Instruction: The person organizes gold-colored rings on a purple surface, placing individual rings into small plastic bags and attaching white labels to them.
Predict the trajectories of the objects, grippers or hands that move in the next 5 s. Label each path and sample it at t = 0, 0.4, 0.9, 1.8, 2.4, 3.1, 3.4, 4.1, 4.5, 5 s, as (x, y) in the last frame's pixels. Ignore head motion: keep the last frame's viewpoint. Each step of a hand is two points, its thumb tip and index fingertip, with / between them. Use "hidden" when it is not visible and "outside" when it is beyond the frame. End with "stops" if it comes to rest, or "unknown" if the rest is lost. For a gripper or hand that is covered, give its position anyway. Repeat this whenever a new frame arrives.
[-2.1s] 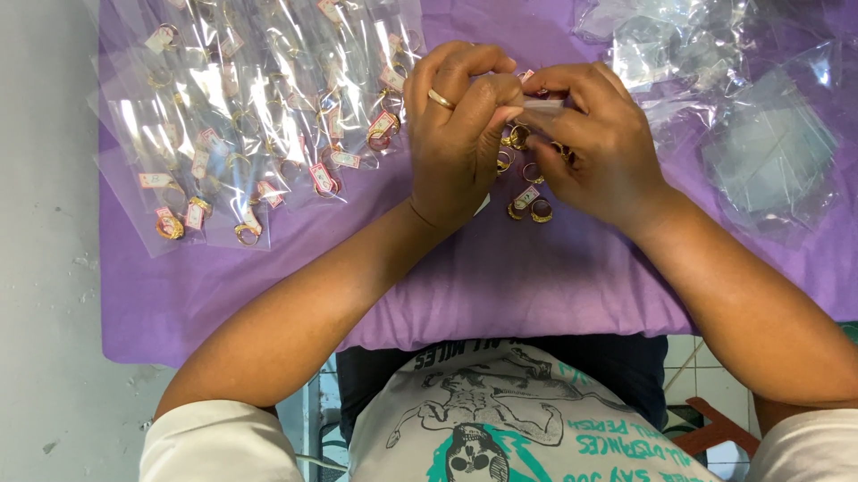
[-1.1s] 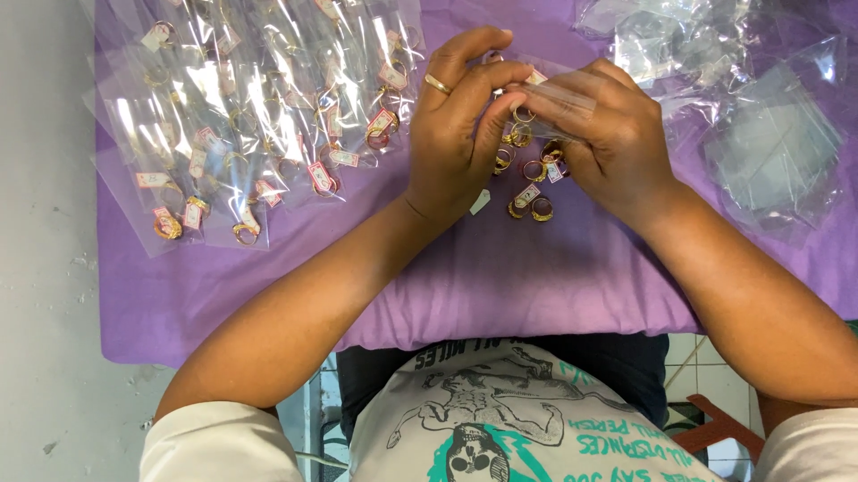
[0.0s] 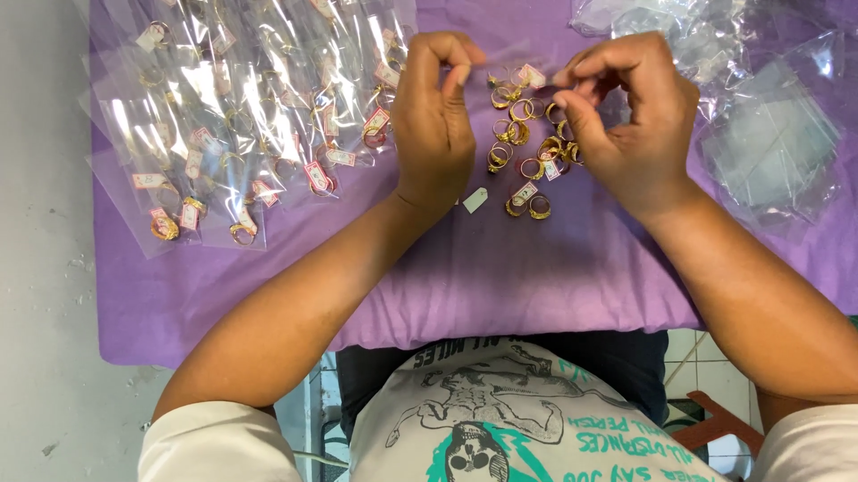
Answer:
wide gold ring: (517, 133) (516, 127) (574, 70) (530, 87) (505, 93) (507, 92) (502, 95) stops
gold ring: (539, 208) (539, 208) (539, 208) (539, 208) (539, 208) (539, 208) (539, 208) (539, 208) (539, 208) (552, 184)
right hand: (554, 85)/(580, 74) (508, 153)/(522, 121) (577, 71)/(570, 52) (571, 69)/(575, 55) (590, 61)/(590, 62) (559, 96)/(533, 82) (593, 97)/(552, 82) (565, 168)/(539, 149) (558, 110)/(546, 113) (522, 173)/(522, 165)

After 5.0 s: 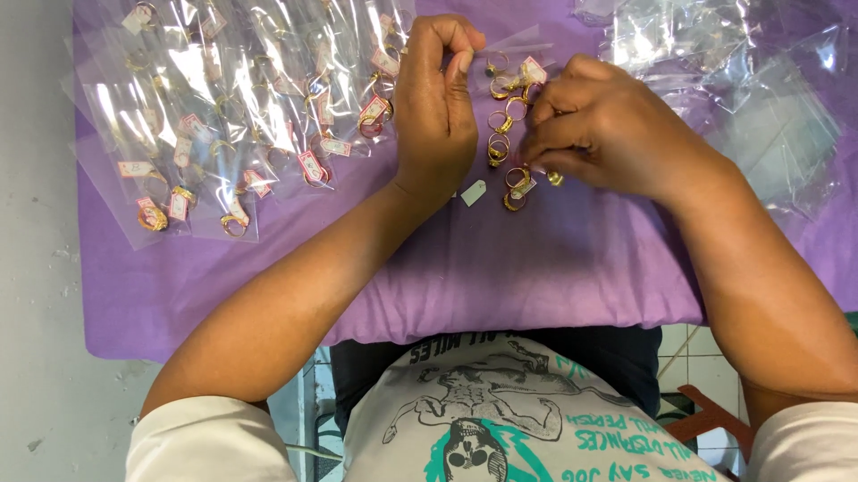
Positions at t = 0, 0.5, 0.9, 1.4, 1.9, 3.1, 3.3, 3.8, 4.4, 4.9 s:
small clear plastic bag: (511, 58) (510, 58) (507, 56) (513, 55) (509, 59) (539, 70) (552, 80) (558, 75) (543, 74) (541, 75)
wide gold ring: (504, 83) (504, 84) (501, 83) (506, 84) (504, 85) (512, 88) (531, 104) (534, 106) (527, 106) (525, 109)
white and red paper tag: (542, 164) (536, 166) (536, 163) (540, 144) (564, 77) (516, 154) stops
gold ring: (554, 177) (566, 163) stops
left hand: (451, 52)/(469, 67) (450, 51)/(467, 66) (450, 49)/(467, 66) (454, 52)/(471, 61) (452, 48)/(470, 58) (500, 67)/(504, 53) (516, 74)/(509, 25) (533, 89)/(517, 100) (529, 88)/(515, 99) (526, 88)/(509, 103)
right hand: (522, 166)/(522, 157) (516, 149)/(522, 147) (534, 190)/(531, 155) (552, 137)/(546, 141) (566, 69)/(557, 65) (579, 61)/(579, 81) (595, 50)/(596, 64) (612, 41)/(611, 48) (536, 97)/(575, 51) (529, 107)/(566, 54)

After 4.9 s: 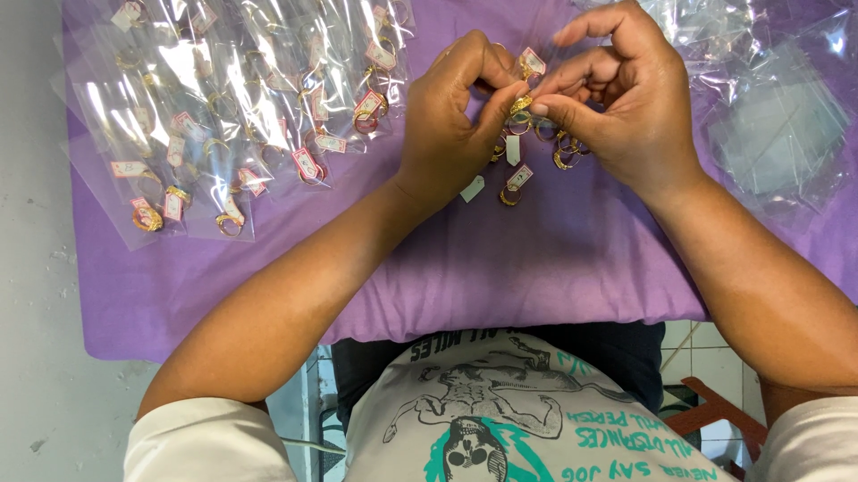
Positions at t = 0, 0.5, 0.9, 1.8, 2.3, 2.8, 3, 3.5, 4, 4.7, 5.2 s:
small clear plastic bag: (538, 67) (539, 66) (540, 59) (541, 54) (527, 56) (398, 47) (353, 89) (353, 90) (363, 100) stops
wide gold ring: (521, 103) (523, 100) (526, 95) (533, 89) (526, 86) (410, 76) (364, 127) (366, 128) (373, 142) stops
left hand: (522, 81)/(504, 97) (523, 80)/(509, 93) (520, 76)/(511, 86) (528, 79)/(519, 96) (518, 76)/(509, 88) (401, 53)/(385, 58) (345, 109)/(332, 117) (341, 127)/(306, 116) (491, 94)/outside (503, 82)/(505, 21) (495, 100)/(516, 38)
right hand: (525, 100)/(563, 44) (529, 92)/(565, 41) (533, 87)/(571, 39) (544, 76)/(575, 34) (563, 56)/(579, 55) (575, 49)/(580, 48) (565, 59)/(568, 61) (545, 77)/(547, 76) outside/(780, 23) (727, 187)/(769, 137) (777, 166)/(764, 143)

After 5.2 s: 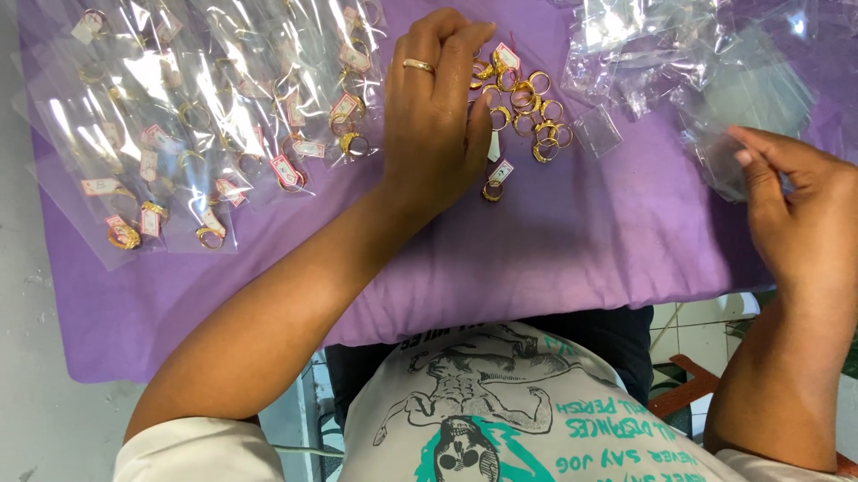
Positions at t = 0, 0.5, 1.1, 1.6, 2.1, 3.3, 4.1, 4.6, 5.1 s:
small clear plastic bag: (731, 150) (801, 142) (529, 69) (502, 37) (504, 42) (528, 82) (516, 99) (516, 102) (517, 90)
left hand: (472, 97)/(489, 34) (471, 98)/(488, 37) (512, 105)/(500, 98) (497, 77)/(470, 103) (517, 95)/(481, 121) (491, 80)/(498, 63) (498, 84)/(506, 85) (497, 87)/(512, 84) (472, 66)/(500, 55)
right hand: (748, 147)/(735, 126) outside/(822, 130) (554, 26)/(568, 30) (531, 90)/(560, 30) (491, 106)/(516, 82) (528, 71)/(558, 68) (523, 93)/(494, 100) (515, 106)/(485, 100) (528, 88)/(493, 72)

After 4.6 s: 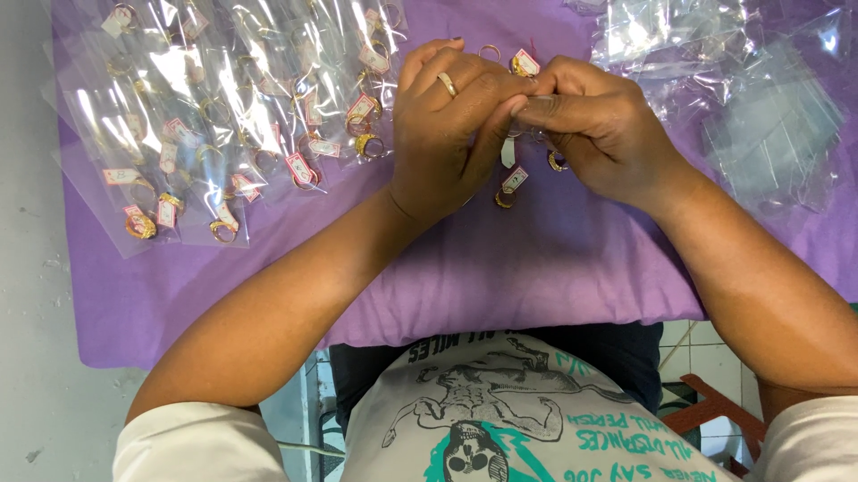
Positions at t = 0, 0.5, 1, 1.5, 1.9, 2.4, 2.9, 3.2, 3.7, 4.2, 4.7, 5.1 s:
small clear plastic bag: (534, 110) (535, 97) (532, 108) (550, 99) (558, 98) (555, 103) (547, 76) (564, 117) (559, 95) (558, 102) (535, 87) (515, 75)
left hand: (514, 94)/(530, 91) (491, 71)/(519, 62) (490, 74)/(505, 86) (516, 103)/(521, 52) (521, 81)/(526, 94) (518, 113)/(521, 86) (521, 95)/(541, 87) (528, 109)/(525, 97) (528, 124)/(541, 84) (534, 122)/(536, 116) (506, 104)/(517, 103) (490, 75)/(497, 81)
right hand: (532, 114)/(502, 106) (547, 95)/(512, 78) (513, 154)/(501, 99) (524, 127)/(518, 125) (528, 116)/(517, 93) (520, 119)/(514, 116) (557, 97)/(523, 106) (549, 102)/(526, 109) (529, 124)/(524, 114) (527, 121)/(524, 118) (544, 100)/(525, 107) (565, 81)/(567, 57)

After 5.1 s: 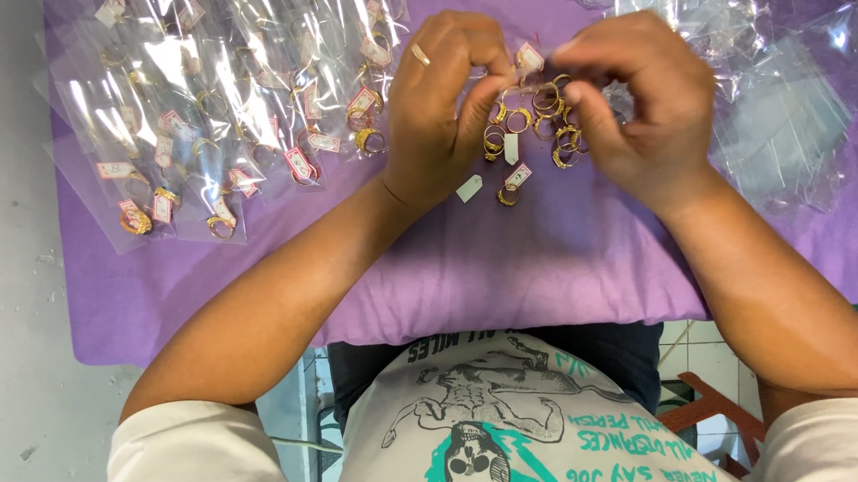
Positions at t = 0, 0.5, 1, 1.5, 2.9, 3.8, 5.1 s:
white and red paper tag: (511, 147) (512, 152) (543, 174) stops
small clear plastic bag: (523, 70) (493, 47) (498, 48) (477, 30) (478, 35) (484, 41) (489, 44)
gold ring: (492, 142) (493, 152) (527, 107) hidden hidden hidden hidden
left hand: (498, 70)/(503, 75) (468, 40)/(470, 58) (472, 40)/(471, 60) (445, 26)/(450, 48) (447, 29)/(451, 46) (453, 32)/(457, 51) (458, 36)/(458, 52)
right hand: (573, 76)/(575, 52) (495, 165)/(493, 140) (532, 99)/(527, 102) (509, 134)/(501, 117) (521, 90)/(505, 69) (536, 114)/(551, 95) (534, 105)/(529, 106)

